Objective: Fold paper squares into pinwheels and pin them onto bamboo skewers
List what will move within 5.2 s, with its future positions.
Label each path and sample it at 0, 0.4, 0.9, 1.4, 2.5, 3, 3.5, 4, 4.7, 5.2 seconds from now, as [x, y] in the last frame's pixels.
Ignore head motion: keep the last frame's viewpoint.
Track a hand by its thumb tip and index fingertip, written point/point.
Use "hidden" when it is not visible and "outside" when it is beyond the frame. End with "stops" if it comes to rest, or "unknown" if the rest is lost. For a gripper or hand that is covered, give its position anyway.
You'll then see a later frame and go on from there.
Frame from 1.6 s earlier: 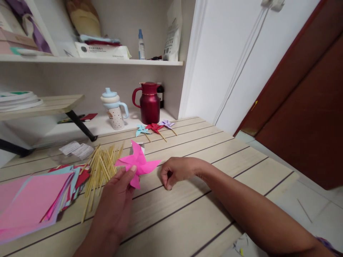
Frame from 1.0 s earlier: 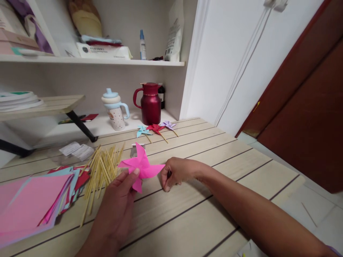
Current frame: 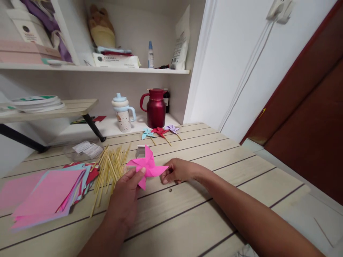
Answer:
right hand: [164, 184]/[165, 183] [177, 186]/[176, 183] [169, 189]/[168, 190] [170, 188]/[170, 191] [165, 186]/[168, 184] [166, 196]/[169, 181] [164, 172]/[167, 176] [166, 182]/[164, 182] [165, 182]/[163, 184] [161, 183]/[159, 181]

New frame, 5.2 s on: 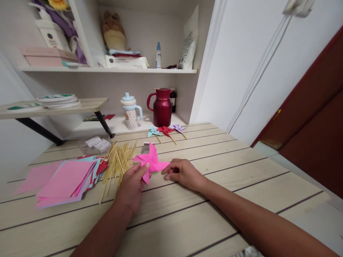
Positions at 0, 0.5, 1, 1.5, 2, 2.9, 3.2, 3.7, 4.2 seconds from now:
pink paper pinwheel: [151, 162] [151, 163] [153, 163] [153, 163] [154, 164] [155, 164] [155, 165] [157, 165] [158, 166]
left hand: [152, 165]/[149, 165] [152, 166]/[151, 164] [151, 166]/[152, 163] [156, 165]/[153, 166] [154, 168]/[153, 165] [157, 167]/[154, 165] [158, 167]/[154, 165] stops
right hand: [165, 179]/[163, 176] [186, 193]/[185, 190] [182, 193]/[182, 184] [202, 189]/[196, 189] [203, 194]/[199, 194] [200, 186]/[194, 188] [195, 186]/[189, 188] [194, 189]/[189, 194] [202, 189]/[194, 195]

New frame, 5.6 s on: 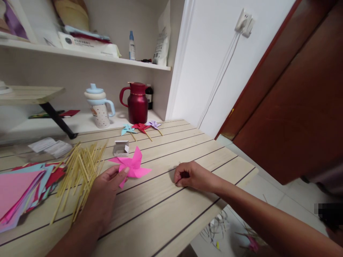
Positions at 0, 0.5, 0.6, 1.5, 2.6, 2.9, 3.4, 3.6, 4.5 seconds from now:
pink paper pinwheel: [132, 167] [132, 166] [128, 165] [116, 161] [126, 162] stops
left hand: [134, 169]/[127, 173] [132, 168]/[130, 170] [129, 167]/[128, 171] [114, 162]/[114, 167] [125, 167]/[123, 170] [127, 168]/[124, 171] [127, 167]/[124, 171] [126, 167]/[123, 171] [127, 165]/[126, 165]
right hand: [180, 185]/[178, 186] [177, 181]/[178, 184] [170, 177]/[171, 179] [128, 164]/[128, 165] [128, 167]/[129, 171] [129, 167]/[130, 171] [130, 167]/[131, 172] [130, 167]/[131, 172] [132, 167]/[132, 170]

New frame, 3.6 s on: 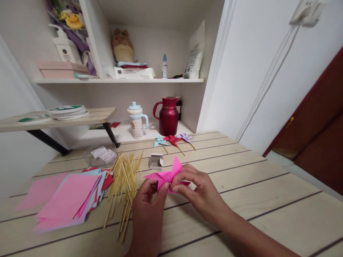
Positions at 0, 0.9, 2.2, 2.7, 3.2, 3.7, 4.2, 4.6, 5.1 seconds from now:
small metal thumbtack: [169, 185] [171, 185] hidden hidden hidden hidden [173, 181] stops
left hand: [167, 184]/[164, 187] [169, 182]/[166, 181] [169, 182]/[166, 184] [169, 182]/[166, 183] [168, 180]/[165, 183] [169, 180]/[167, 181] [169, 179]/[168, 181] [169, 180]/[165, 174] [169, 180]/[168, 181]
right hand: [172, 185]/[173, 191] [174, 184]/[174, 189] [174, 180]/[177, 183] [173, 181]/[172, 162] [174, 182]/[174, 173] [172, 182]/[172, 177] [174, 182]/[176, 179] stops

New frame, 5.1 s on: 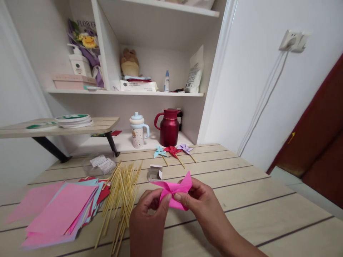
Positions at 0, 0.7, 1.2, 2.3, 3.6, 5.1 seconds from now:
pink paper pinwheel: [173, 191] [171, 191] [169, 188] [175, 192] [177, 194] [182, 199]
left hand: [168, 195]/[167, 195] [168, 193]/[168, 200] [168, 193]/[167, 200] [169, 199]/[170, 204] [171, 197]/[171, 202] [170, 206]/[176, 204]
right hand: [173, 195]/[176, 193] [174, 194]/[188, 164] [174, 193]/[173, 198] [176, 195]/[180, 195] [177, 197]/[175, 187] [179, 198]/[181, 192]

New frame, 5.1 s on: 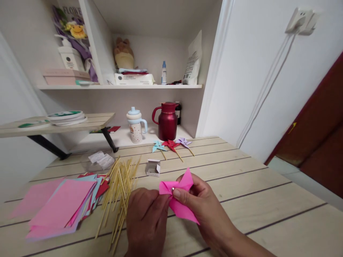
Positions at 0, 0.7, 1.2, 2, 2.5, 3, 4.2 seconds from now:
pink paper pinwheel: [176, 193] [176, 191] [172, 191] [174, 192] [175, 195] [175, 185] [171, 194]
left hand: [164, 199]/[170, 197] [169, 194]/[170, 194] [167, 194]/[167, 200] [168, 194]/[169, 194] [166, 198]/[169, 197] [167, 187]/[161, 178] [166, 194]/[160, 185]
right hand: [172, 192]/[175, 186] [175, 192]/[178, 184] [171, 191]/[172, 187] [172, 193]/[175, 189] [172, 195]/[176, 194] [173, 187]/[174, 182] [172, 193]/[178, 193]

